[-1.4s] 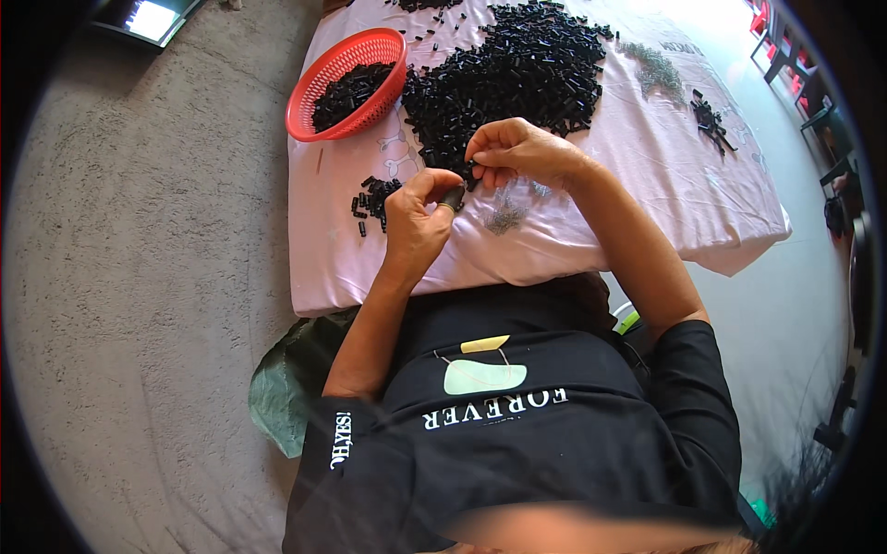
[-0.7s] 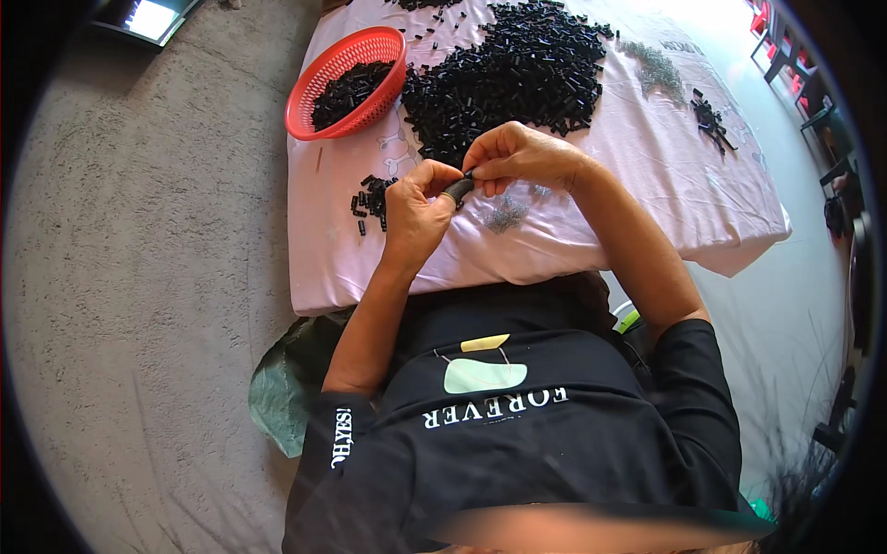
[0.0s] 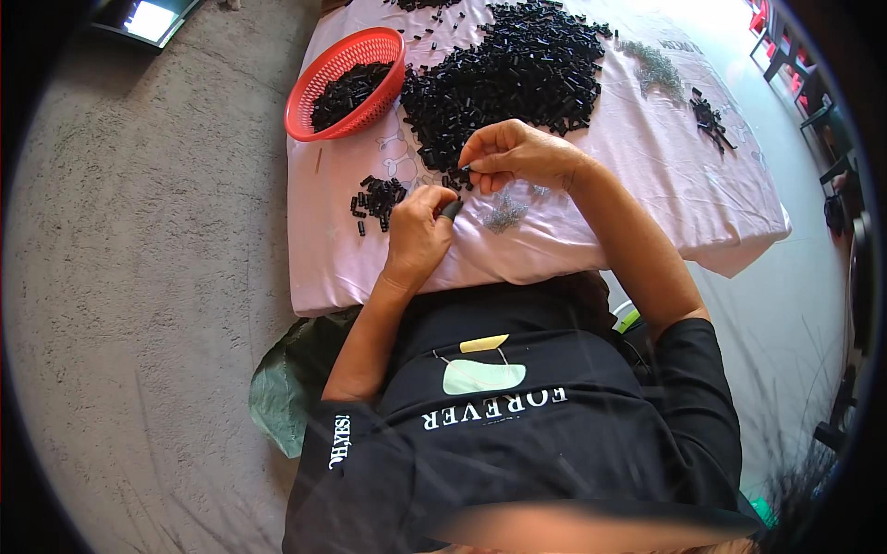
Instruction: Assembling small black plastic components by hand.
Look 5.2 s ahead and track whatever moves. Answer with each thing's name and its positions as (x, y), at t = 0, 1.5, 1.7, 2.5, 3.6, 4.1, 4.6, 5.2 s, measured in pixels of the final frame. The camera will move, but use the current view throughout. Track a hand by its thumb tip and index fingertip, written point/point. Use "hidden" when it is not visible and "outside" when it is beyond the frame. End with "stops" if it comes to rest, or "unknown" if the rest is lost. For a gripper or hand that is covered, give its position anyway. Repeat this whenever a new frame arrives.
small black plastic clip: (467, 169) (465, 176) (466, 176) (468, 176) (469, 186) (463, 179) (389, 189) hidden
left hand: (446, 207)/(452, 196) (447, 198)/(454, 184) (450, 197)/(454, 184) (449, 201)/(464, 186) (469, 198)/(472, 176) (445, 199)/(453, 174) (393, 201)/(398, 184) (460, 194)/(463, 183)
right hand: (472, 166)/(464, 169) (468, 167)/(463, 174) (468, 166)/(464, 174) (468, 168)/(464, 175) (470, 184)/(468, 175) (471, 176)/(465, 175) (482, 159)/(481, 162) (482, 154)/(477, 158)

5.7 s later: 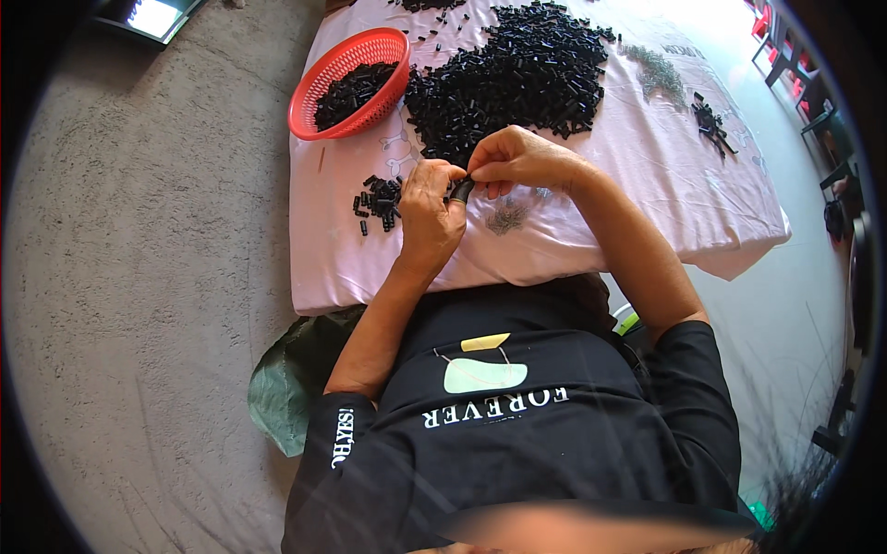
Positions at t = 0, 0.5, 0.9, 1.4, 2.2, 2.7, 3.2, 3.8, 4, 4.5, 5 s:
small black plastic clip: (468, 179) (477, 148) (473, 161) (469, 173) (474, 149) (473, 148) (472, 148) (472, 151) (469, 155) (470, 164) (469, 171)
left hand: (457, 191)/(459, 177) (464, 210)/(470, 200) (468, 213)/(473, 204) (449, 192)/(455, 174) (436, 195)/(450, 181) (455, 189)/(463, 177) (449, 199)/(463, 182) (444, 192)/(453, 168) (447, 186)/(452, 165) (449, 188)/(458, 170) (449, 195)/(462, 180)
right hand: (474, 172)/(473, 178) (480, 144)/(472, 145) (477, 162)/(469, 161) (476, 172)/(466, 172) (479, 143)/(470, 145) unknown

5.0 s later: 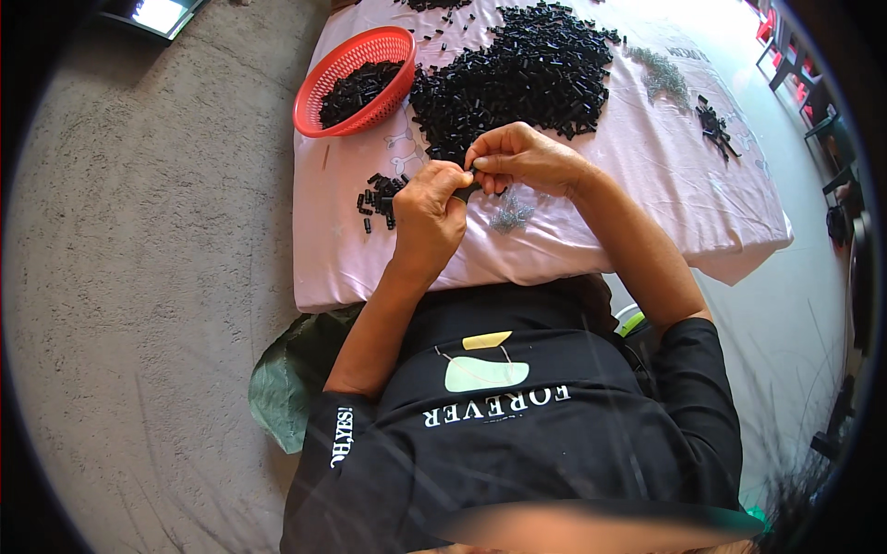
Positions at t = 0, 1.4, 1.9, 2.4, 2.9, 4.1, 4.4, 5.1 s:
small black plastic clip: (473, 169) (476, 182) (387, 187) hidden hidden hidden hidden hidden
small black plastic clip: hidden hidden hidden hidden (473, 174) (480, 138) (480, 138) (478, 147)
left hand: (453, 193)/(466, 178) (472, 195)/(474, 173) (389, 202)/(389, 182) (462, 195)/(469, 183) (454, 189)/(464, 172) (470, 214)/(483, 205) (470, 225)/(487, 213) (478, 225)/(482, 216)
right hand: (473, 164)/(466, 170) (477, 182)/(469, 169) (489, 147)/(490, 153) (492, 149)/(493, 154) (485, 177)/(480, 170) (483, 143)/(472, 137) (483, 144)/(472, 137) (481, 149)/(472, 146)

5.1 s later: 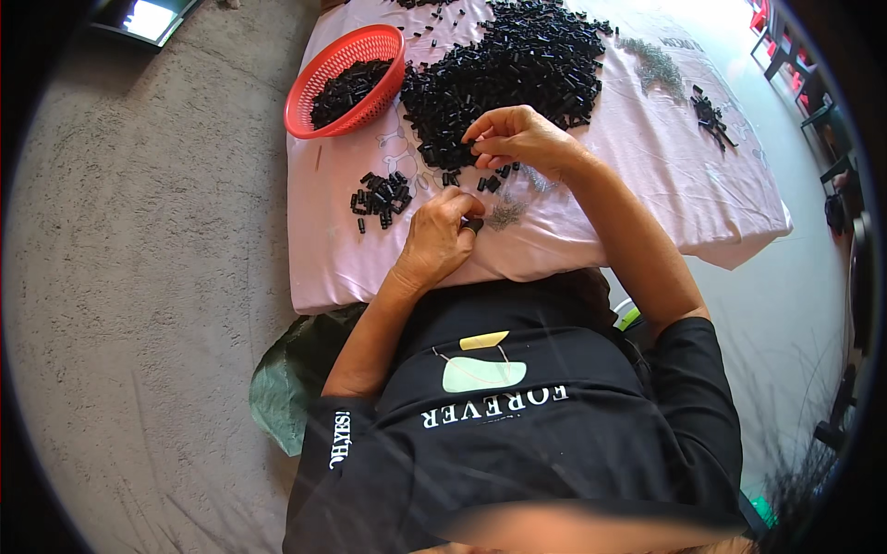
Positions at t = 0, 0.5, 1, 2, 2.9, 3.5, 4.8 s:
left hand: (473, 222)/(477, 214) (450, 215)/(459, 205) (452, 216)/(464, 204) (432, 168)/(440, 155) (428, 184)/(442, 171) (446, 182)/(448, 177) (442, 183)/(451, 159)

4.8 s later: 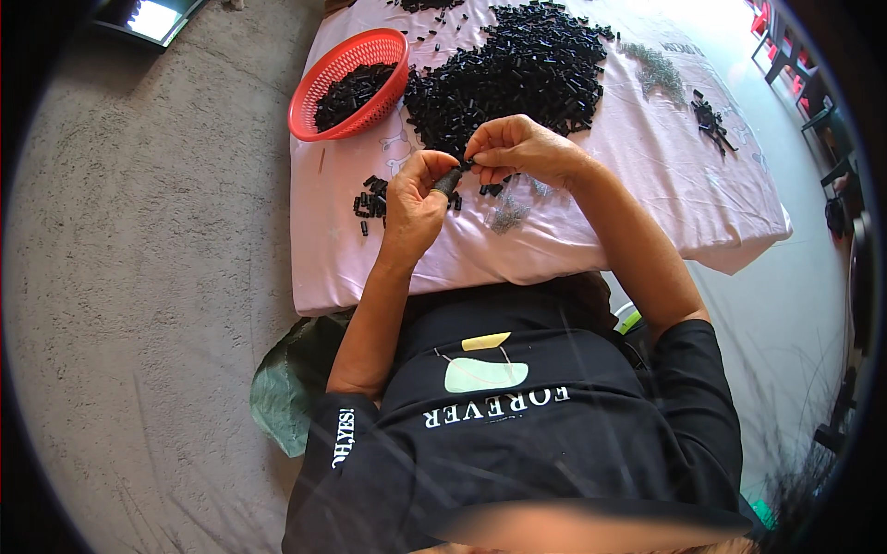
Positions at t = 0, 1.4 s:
left hand: (445, 186)/(454, 163) (444, 198)/(453, 182)

